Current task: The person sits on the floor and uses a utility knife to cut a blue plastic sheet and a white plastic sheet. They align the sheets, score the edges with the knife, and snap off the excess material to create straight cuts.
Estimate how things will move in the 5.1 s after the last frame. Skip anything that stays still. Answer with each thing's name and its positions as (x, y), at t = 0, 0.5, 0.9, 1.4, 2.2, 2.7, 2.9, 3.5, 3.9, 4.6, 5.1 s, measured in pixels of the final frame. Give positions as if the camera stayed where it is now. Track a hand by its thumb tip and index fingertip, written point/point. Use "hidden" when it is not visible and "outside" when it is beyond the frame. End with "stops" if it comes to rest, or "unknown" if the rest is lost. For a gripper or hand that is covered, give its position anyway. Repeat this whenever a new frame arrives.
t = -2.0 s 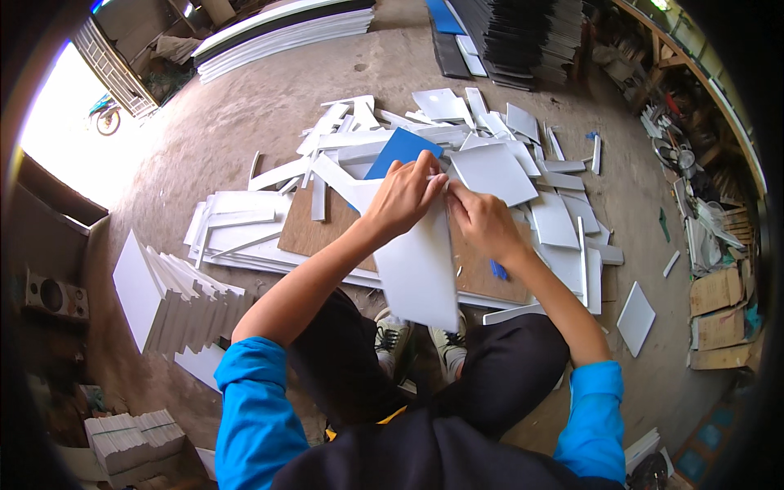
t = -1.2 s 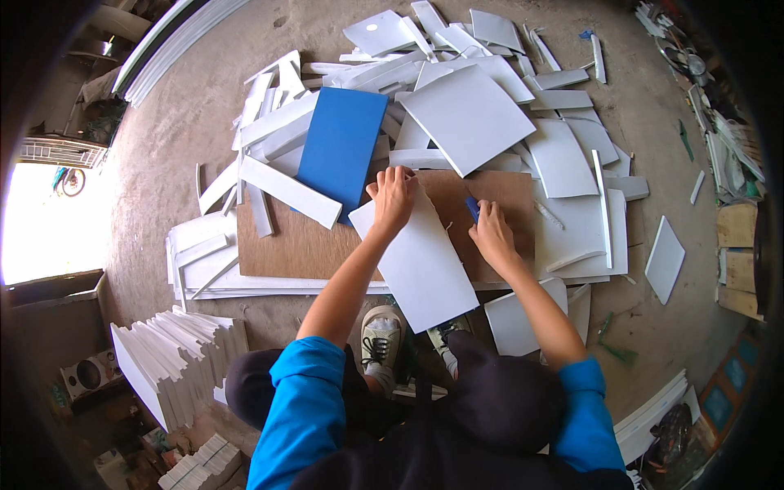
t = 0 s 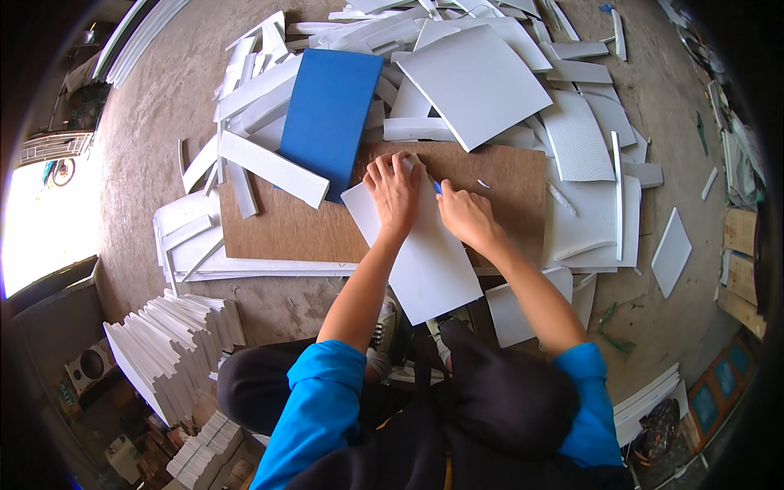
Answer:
blue utility knife: (441, 191) (451, 205) (464, 231) (437, 176) (437, 179) (449, 205) (456, 214) (444, 193) (452, 208) (469, 245) (497, 203)
right hand: (442, 198)/(450, 195) (440, 192)/(449, 196) (457, 220)/(464, 222) (435, 179)/(446, 183) (434, 182)/(442, 183) (445, 195)/(449, 196) (450, 206)/(452, 207) (442, 193)/(450, 199) (442, 200)/(450, 207) (466, 244)/(475, 244) (473, 186)/(493, 177)

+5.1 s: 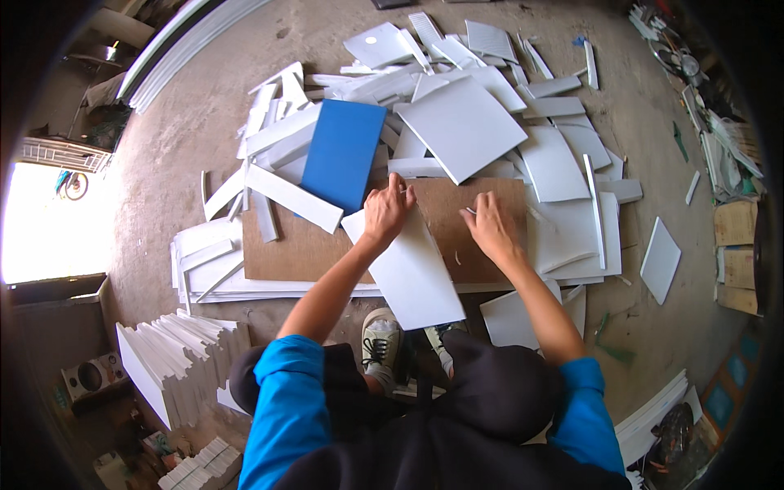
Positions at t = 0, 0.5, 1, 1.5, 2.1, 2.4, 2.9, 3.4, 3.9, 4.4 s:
white rectangular plastic sheet: (405, 258) (337, 316) (336, 361) (344, 354) (338, 331) (326, 346) (335, 367) (322, 354) (312, 327) (322, 348)
blue utility knife: (480, 219) (411, 463) stops
left hand: (409, 186)/(398, 183) (273, 195)/(262, 187) (196, 236)/(225, 220) (197, 232)/(226, 221) (185, 236)/(213, 223) (209, 238)/(235, 225) (241, 252)/(267, 238) (280, 255)/(285, 249) (300, 250)/(300, 251) (301, 252)/(298, 249)
right hand: (461, 210)/(478, 202) (324, 290)/(358, 266) (301, 301)/(314, 314) (322, 259)/(321, 287) (330, 228)/(349, 267) (333, 255)/(356, 254) (323, 323)/(347, 310) (336, 291)/(352, 313) (370, 242)/(388, 256) (347, 303)/(389, 279)

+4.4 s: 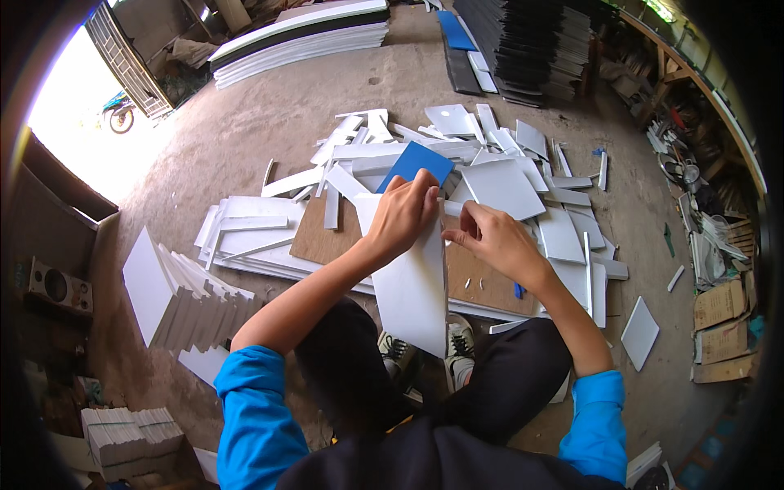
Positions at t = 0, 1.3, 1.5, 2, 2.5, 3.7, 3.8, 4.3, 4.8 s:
white rectangular plastic sheet: (408, 273) (419, 275) (417, 278) (448, 284) (431, 306) (432, 262) (432, 263) (438, 252) (442, 257)
blue utility knife: (517, 288) (517, 288) (517, 288) (517, 288) (517, 288) (517, 288) (517, 288) (520, 248) (513, 245)
left hand: (436, 190)/(431, 190) (441, 194)/(441, 198) (446, 199)/(443, 200) (462, 252)/(454, 213) (455, 259)/(449, 229) (441, 222)/(437, 193) (443, 219)/(438, 193) (445, 205)/(443, 182) (469, 260)/(461, 231)
right hand: (448, 234)/(472, 233) (449, 226)/(457, 246) (444, 233)/(456, 244) (465, 228)/(467, 247) (469, 239)/(456, 256) (470, 213)/(469, 209) (478, 225)/(473, 215) (507, 272)/(518, 255) (502, 270)/(508, 262)

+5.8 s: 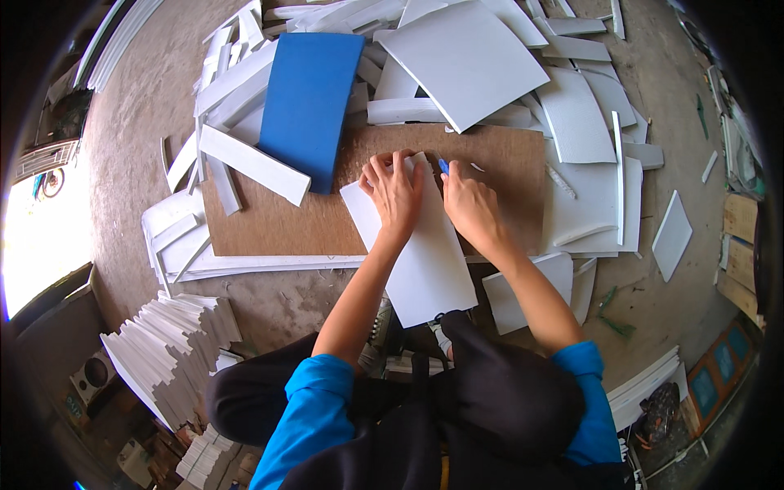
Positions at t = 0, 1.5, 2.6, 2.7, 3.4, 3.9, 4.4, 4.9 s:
white rectangular plastic sheet: (413, 239) (417, 240) (317, 354) (317, 355) (287, 316) (285, 284) (317, 198) (323, 159)
blue utility knife: (447, 173) (470, 212) hidden hidden hidden hidden hidden (367, 461)
left hand: (420, 167)/(408, 154) (417, 158)/(403, 153) (116, 177)/(179, 151) (116, 177)/(180, 153) (119, 198)/(160, 176) (183, 162)/(195, 153) (313, 146)/(267, 120) (347, 168)/(305, 141)
right hand: (446, 179)/(457, 169) (459, 201)/(465, 202) (153, 277)/(155, 246) (152, 284)/(154, 254) (195, 239)/(213, 168) (256, 183)/(278, 136) (328, 88)/(373, 50) (403, 53)/(452, 40)

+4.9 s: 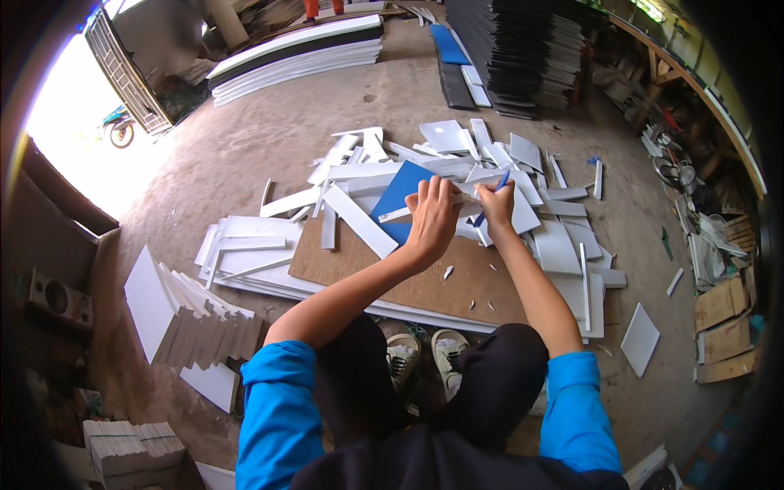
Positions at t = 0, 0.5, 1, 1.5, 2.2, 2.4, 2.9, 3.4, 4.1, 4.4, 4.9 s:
white rectangular plastic sheet: (435, 212) (438, 217) (444, 228) (410, 269) (410, 274) (410, 282) (421, 288) (415, 290) (425, 294) (416, 295) (423, 299)
blue utility knife: (494, 197) (475, 191) (479, 197) (471, 196) (456, 194) (452, 198) (452, 193) (461, 194) (455, 194) (459, 193) (462, 194)
left hand: (457, 206)/(451, 190) (433, 200)/(424, 186) (425, 198)/(423, 184) (396, 175)/(404, 171) (386, 160)/(404, 169) (393, 157)/(402, 162) (403, 162)/(409, 169) (403, 164)/(410, 168) (409, 170)/(416, 177) stops
right hand: (474, 184)/(491, 183) (449, 192)/(466, 189) (461, 187)/(467, 188) (459, 196)/(453, 188) (461, 201)/(471, 203) (453, 208)/(471, 204) (453, 202)/(473, 199) (462, 202)/(481, 202) stops

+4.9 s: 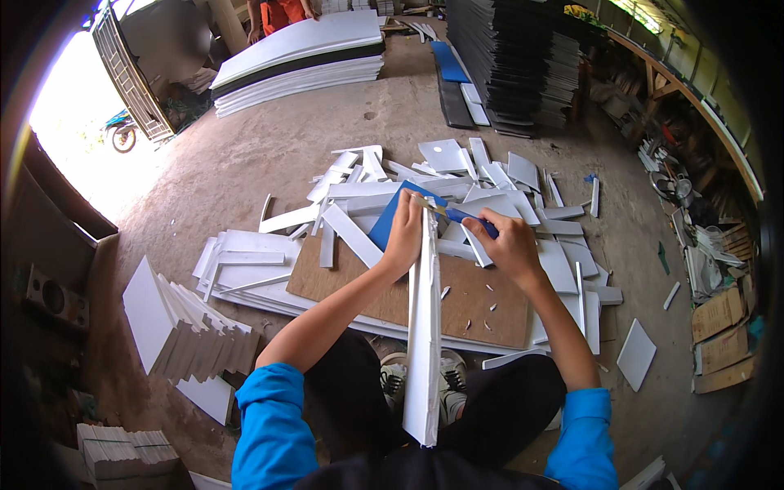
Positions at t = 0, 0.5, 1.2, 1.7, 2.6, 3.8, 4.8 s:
white rectangular plastic sheet: (424, 321) (431, 318) (416, 294) (397, 278) (422, 283) (442, 176) (409, 268)
blue utility knife: (464, 219) (460, 218) (476, 206) (486, 223) (463, 220) (462, 206) (476, 257)
left hand: (414, 196)/(421, 205) (420, 200)/(427, 207) (445, 218)/(439, 215) (418, 210)/(414, 207) (433, 238)/(431, 207) (423, 201)/(409, 191) (433, 231)/(431, 211)
right hand: (464, 224)/(481, 228) (463, 223)/(480, 230) (457, 221)/(470, 225) (466, 231)/(472, 233) (442, 232)/(457, 233) (464, 214)/(479, 227) (479, 249)/(477, 268)

